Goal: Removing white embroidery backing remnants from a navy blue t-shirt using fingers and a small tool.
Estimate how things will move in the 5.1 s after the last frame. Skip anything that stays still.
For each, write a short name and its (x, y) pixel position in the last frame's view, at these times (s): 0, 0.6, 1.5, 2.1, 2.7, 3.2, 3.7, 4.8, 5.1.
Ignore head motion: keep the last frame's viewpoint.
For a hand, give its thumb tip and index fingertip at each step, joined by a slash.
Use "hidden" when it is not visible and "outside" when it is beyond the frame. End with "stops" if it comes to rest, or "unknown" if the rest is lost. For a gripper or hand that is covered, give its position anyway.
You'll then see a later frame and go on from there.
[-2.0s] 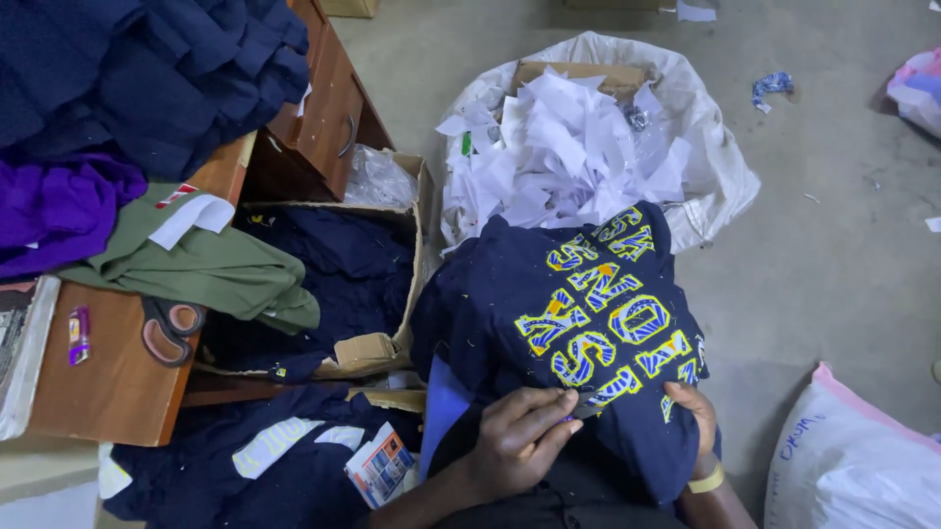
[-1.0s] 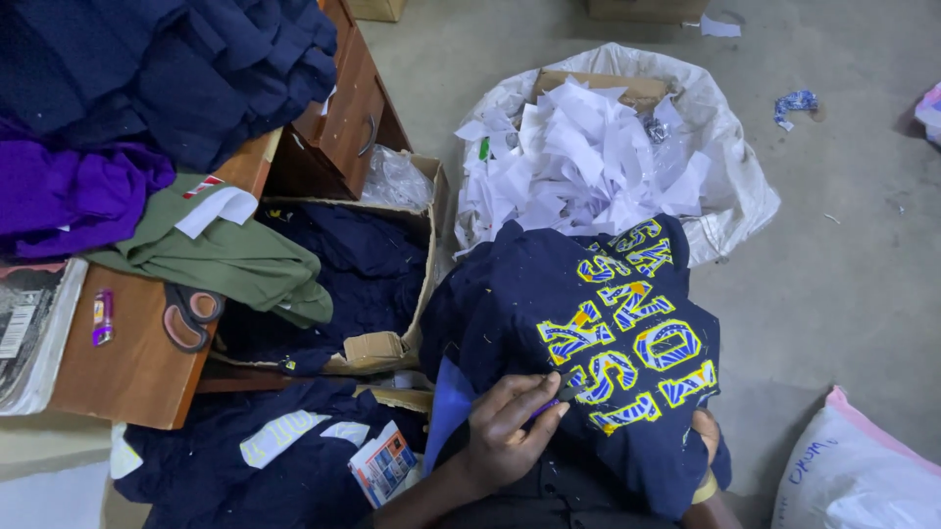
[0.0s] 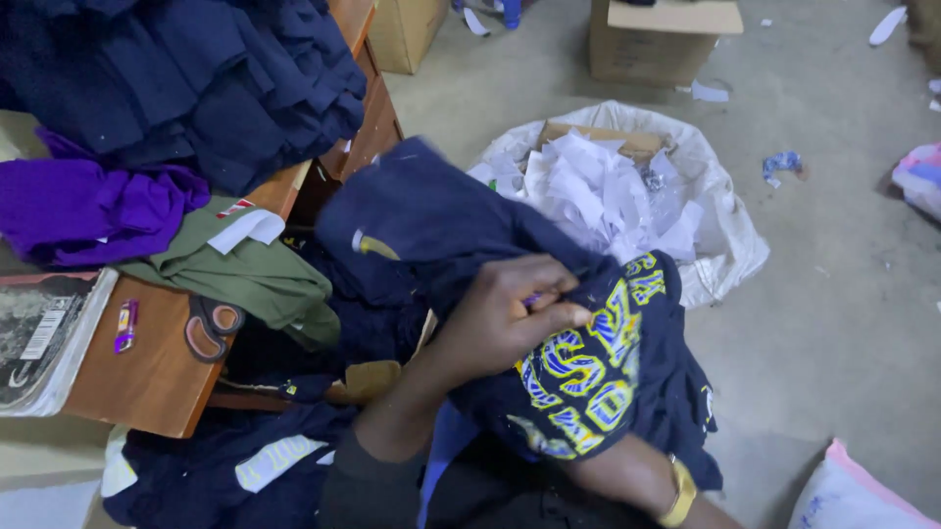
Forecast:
navy t-shirt with yellow embroidered lettering: (544, 323) (589, 384) (589, 385) (592, 388) (596, 388) (592, 391) stops
small purple thread snips: (535, 300) (567, 374) (557, 393) (575, 403) (582, 412) hidden hidden (584, 420) (595, 414)
left hand: (586, 312)/(560, 307) (595, 385)/(562, 376) (585, 418)/(594, 382) (592, 422)/(601, 394) (595, 423)/(598, 395) (597, 420)/(605, 402) (612, 448)/(622, 428) (591, 423)/(599, 403) (590, 423)/(595, 403)
right hand: (646, 438)/(632, 404) (790, 415)/(771, 377) (628, 394)/(624, 366) (638, 391)/(632, 382) (636, 398)/(636, 400) (633, 397)/(631, 394) (617, 381)/(627, 348) (615, 384)/(623, 390) (619, 385)/(618, 386)

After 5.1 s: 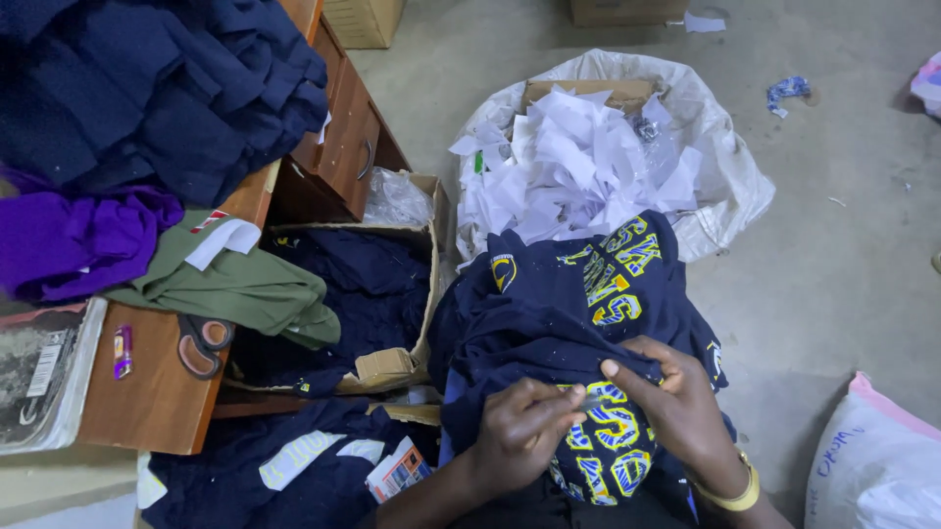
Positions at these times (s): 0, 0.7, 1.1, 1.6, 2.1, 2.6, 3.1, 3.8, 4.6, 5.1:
navy t-shirt with yellow embroidered lettering: (573, 375) (578, 374) (577, 378) (572, 382) (567, 361) (586, 359) (567, 359) stops
small purple thread snips: (581, 401) hidden hidden hidden (564, 428) (552, 393) (543, 366) (560, 411) stops
left hand: (578, 410)/(578, 391) (582, 410)/(582, 388) (580, 407)/(582, 390) (604, 462)/(606, 432) (590, 426)/(585, 393) (616, 505)/(640, 495) (556, 370)/(558, 346) (569, 407)/(561, 384) (569, 411)/(562, 388) (572, 405)/(570, 389)
right hand: (605, 367)/(606, 367) (614, 355)/(585, 379) (613, 356)/(589, 383) (623, 409)/(610, 394) (634, 368)/(616, 364) (694, 384)/(685, 348) (601, 376)/(582, 358) (626, 374)/(616, 353) stops

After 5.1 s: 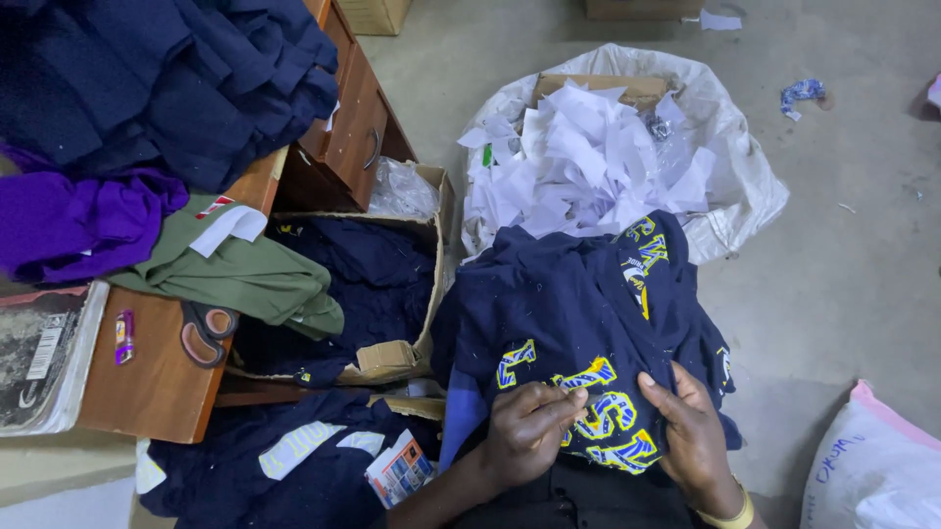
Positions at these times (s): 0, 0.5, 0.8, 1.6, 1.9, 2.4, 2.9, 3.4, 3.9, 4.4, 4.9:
navy t-shirt with yellow embroidered lettering: (576, 364) (575, 367) (576, 366) (584, 374) (592, 378) (598, 374) (603, 372) (598, 376) (594, 374) (588, 370) (586, 371)
small purple thread snips: (576, 411) (543, 402) (551, 405) (567, 431) (583, 413) (596, 399) (606, 406) (607, 409) (605, 406) (600, 407) (598, 411)
left hand: (581, 407)/(582, 391) (568, 395)/(561, 371) (573, 397)/(568, 378) (588, 434)/(586, 405) (602, 420)/(602, 392) (596, 407)/(597, 381) (607, 411)/(608, 391) (605, 411)/(611, 394) (601, 413)/(603, 386) (596, 412)/(600, 390) (594, 406)/(604, 393)
right hand: (641, 373)/(624, 352) (629, 400)/(611, 367) (638, 400)/(622, 371) (636, 379)/(632, 356) (645, 391)/(620, 374) (635, 379)/(628, 344) (640, 377)/(626, 343) (636, 381)/(622, 351) (655, 380)/(637, 356) (671, 396)/(653, 364) (672, 396)/(653, 364)

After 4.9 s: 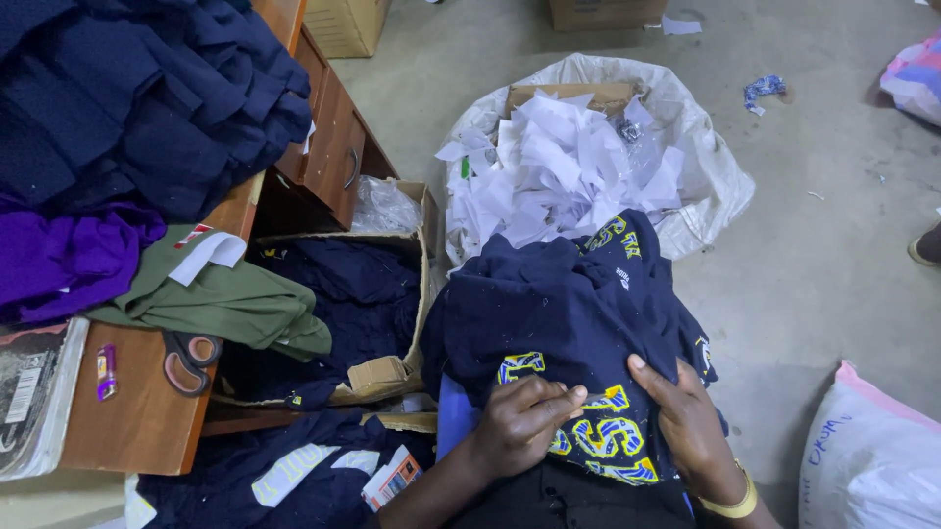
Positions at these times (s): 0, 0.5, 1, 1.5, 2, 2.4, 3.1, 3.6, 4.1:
navy t-shirt with yellow embroidered lettering: (570, 370) (570, 370) (570, 361) (568, 365) (563, 368) (566, 359) (566, 359) (564, 360) (589, 366)
small purple thread snips: (579, 407) (581, 409) (573, 397) (576, 404) (559, 357) (548, 415) (546, 404) (558, 407) (543, 406)
left hand: (576, 404)/(583, 389) (582, 403)/(584, 392) (576, 400)/(573, 379) (579, 408)/(582, 390) (571, 360)/(564, 335) (562, 422)/(553, 397) (562, 405)/(555, 389) (569, 412)/(563, 392) (564, 415)/(552, 381)
right hand: (654, 389)/(633, 359) (641, 381)/(624, 353) (621, 364)/(609, 347) (615, 372)/(603, 356) (579, 409)/(567, 379) (635, 404)/(624, 379) (628, 413)/(629, 381) (626, 398)/(622, 359) (678, 415)/(649, 382)

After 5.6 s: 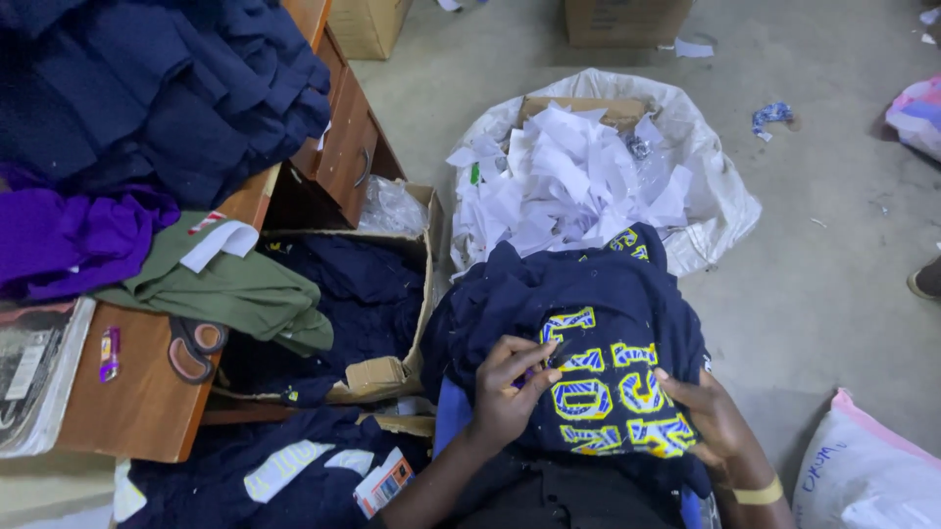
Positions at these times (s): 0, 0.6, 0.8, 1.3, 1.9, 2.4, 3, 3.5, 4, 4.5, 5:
small purple thread snips: (535, 367) (561, 397) (576, 419) (562, 394) (571, 387) (564, 395) (568, 391) (581, 401) (583, 410) (547, 351) (542, 352)
left hand: (558, 372)/(553, 344) (571, 402)/(566, 375) (584, 420)/(581, 397) (570, 400)/(561, 377) (574, 397)/(566, 375) (567, 400)/(561, 376) (569, 399)/(573, 380) (581, 406)/(583, 389) (586, 418)/(597, 403) (574, 404)/(602, 411) (584, 400)/(603, 399)
right hand: (654, 376)/(637, 354) (638, 414)/(605, 408) (651, 396)/(608, 394) (662, 401)/(626, 395) (665, 398)/(624, 385) (667, 390)/(623, 389) (663, 385)/(620, 389) (655, 365)/(616, 376) (644, 371)/(616, 384) (634, 376)/(611, 388) (649, 374)/(624, 378)

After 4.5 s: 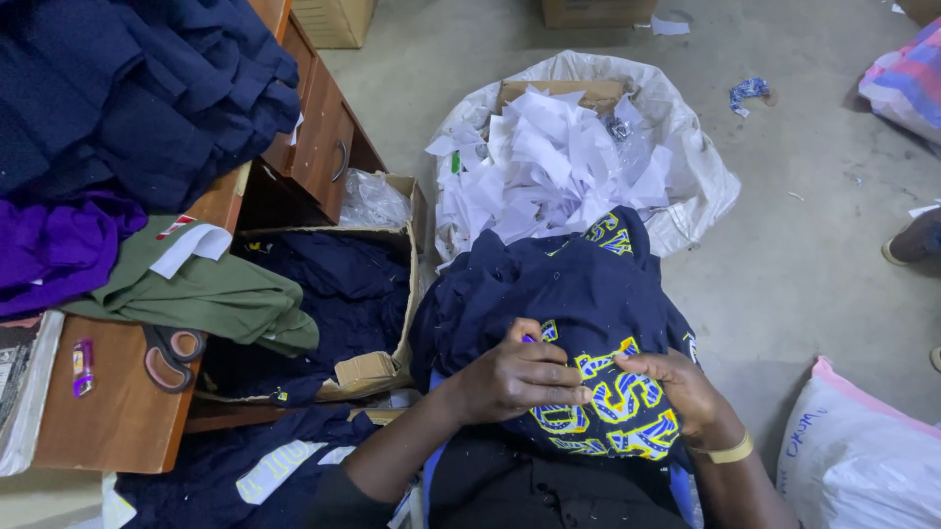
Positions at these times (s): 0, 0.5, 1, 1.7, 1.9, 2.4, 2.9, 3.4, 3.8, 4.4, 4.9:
small purple thread snips: (531, 341) (526, 342) (546, 388) (572, 408) (561, 381) (584, 405) (584, 398) (592, 413) (573, 392) (589, 390) (590, 394)
left hand: (560, 392)/(587, 397) (570, 388)/(588, 385) (565, 399)/(563, 379) (582, 411)/(584, 389) (579, 387)/(577, 364) (590, 411)/(591, 389) (589, 402)/(589, 381) (592, 416)/(593, 392) (583, 397)/(580, 377) (598, 400)/(594, 376) (594, 402)/(590, 381)
right hand: (620, 360)/(598, 373) (635, 357)/(611, 362) (658, 333)/(614, 347) (645, 372)/(646, 330) (646, 334)/(633, 329) (639, 327)/(622, 327) (635, 337)/(623, 325) (642, 327)/(626, 322) (639, 386)/(624, 326) (648, 345)/(636, 313) (651, 347)/(635, 319)

